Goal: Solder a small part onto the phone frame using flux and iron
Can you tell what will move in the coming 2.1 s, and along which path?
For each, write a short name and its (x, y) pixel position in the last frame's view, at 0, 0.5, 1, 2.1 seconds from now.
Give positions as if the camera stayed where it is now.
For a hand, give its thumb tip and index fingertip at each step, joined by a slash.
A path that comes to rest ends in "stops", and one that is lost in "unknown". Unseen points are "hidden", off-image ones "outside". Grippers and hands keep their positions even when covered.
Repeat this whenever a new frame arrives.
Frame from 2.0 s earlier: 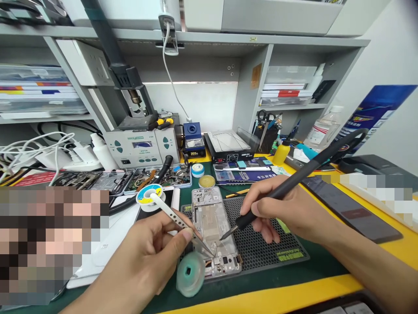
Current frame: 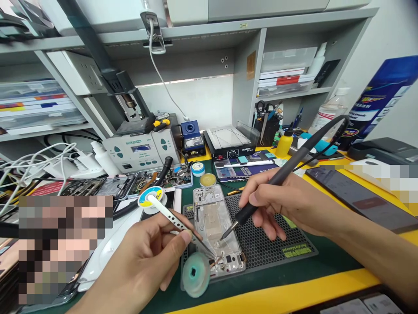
black soldering iron: (276, 181) (275, 181) (275, 182) (203, 116)
metal tweezers: (181, 226) (185, 231) (183, 231) (166, 226)
left hand: (194, 226)/(192, 234) (205, 236)/(202, 245) (201, 232)/(200, 244) (177, 230)/(186, 229)
right hand: (250, 201)/(245, 209) (248, 199)/(243, 206) (247, 199)/(244, 206) (192, 107)/(197, 110)

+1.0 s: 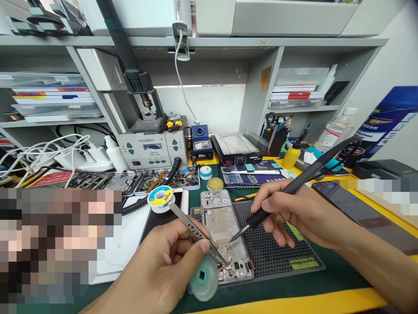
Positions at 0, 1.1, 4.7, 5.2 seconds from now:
black soldering iron: (285, 193) (213, 119) (204, 129) (204, 129)
metal tweezers: (197, 233) (183, 226) hidden hidden
left hand: (216, 235)/(212, 248) (199, 231)/(200, 231) unknown
right hand: (261, 207)/(258, 213) (210, 112)/(212, 116) unknown

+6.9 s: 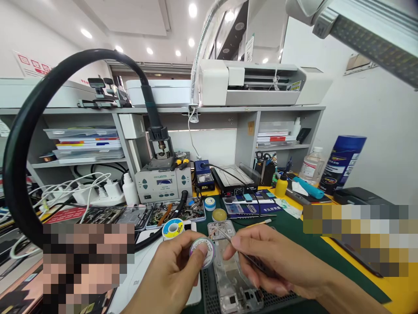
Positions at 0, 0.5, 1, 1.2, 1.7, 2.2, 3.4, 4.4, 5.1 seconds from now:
metal tweezers: (242, 251) (238, 249) (237, 249) (238, 250) (238, 251) (238, 252) (234, 256) (229, 238) (227, 233)
round green desoldering wick spool: (201, 253) (200, 253) (201, 258) (201, 260) (200, 266) (199, 266) (203, 267) (204, 264) (200, 258)
left hand: (213, 241)/(211, 256) (208, 239)/(207, 249) (215, 239)/(212, 255) (216, 238)/(213, 255) (218, 242)/(212, 262) (216, 242)/(210, 264) (215, 246)/(209, 272) (216, 246)/(215, 269) unknown
right hand: (230, 235)/(226, 261) (227, 231)/(223, 256) (226, 234)/(224, 260) (226, 236)/(224, 262) (224, 237)/(221, 259) (226, 240)/(223, 263) (232, 256)/(232, 281) (225, 256)/(234, 262) (226, 247)/(234, 258)

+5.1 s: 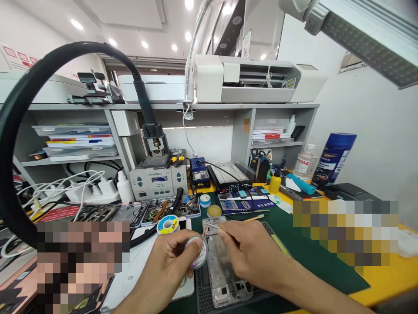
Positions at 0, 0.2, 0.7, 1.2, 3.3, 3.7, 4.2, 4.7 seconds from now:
metal tweezers: (221, 229) (220, 237) (218, 227) (217, 227) (229, 224) (226, 233) stops
round green desoldering wick spool: (194, 252) (194, 251) (192, 249) (192, 251) (198, 252) (194, 248) (191, 242) (194, 255)
right hand: (219, 242)/(227, 252) (217, 238)/(224, 254) (212, 239)/(225, 247) (213, 238)/(226, 249) (221, 221)/(225, 240) (222, 235)/(236, 252) (226, 234)/(227, 250) (225, 236)/(226, 249)

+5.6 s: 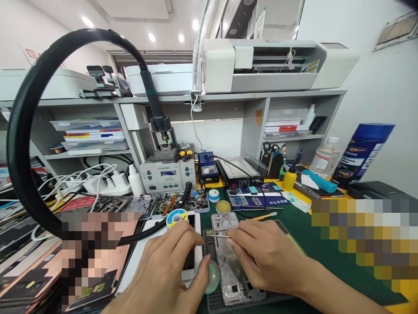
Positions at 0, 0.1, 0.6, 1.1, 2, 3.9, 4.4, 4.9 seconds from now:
metal tweezers: (228, 235) (226, 237) (224, 240) (223, 245) (223, 249) hidden (240, 200) (242, 214)
left hand: (199, 254)/(202, 250) (199, 251)/(204, 245) (202, 247)/(206, 242) (204, 247)/(207, 241) (203, 251)/(213, 251) outside unknown
right hand: (234, 242)/(227, 242) (232, 244)/(226, 243) (230, 246)/(222, 238) (230, 250)/(223, 245) (230, 253)/(220, 246) unknown

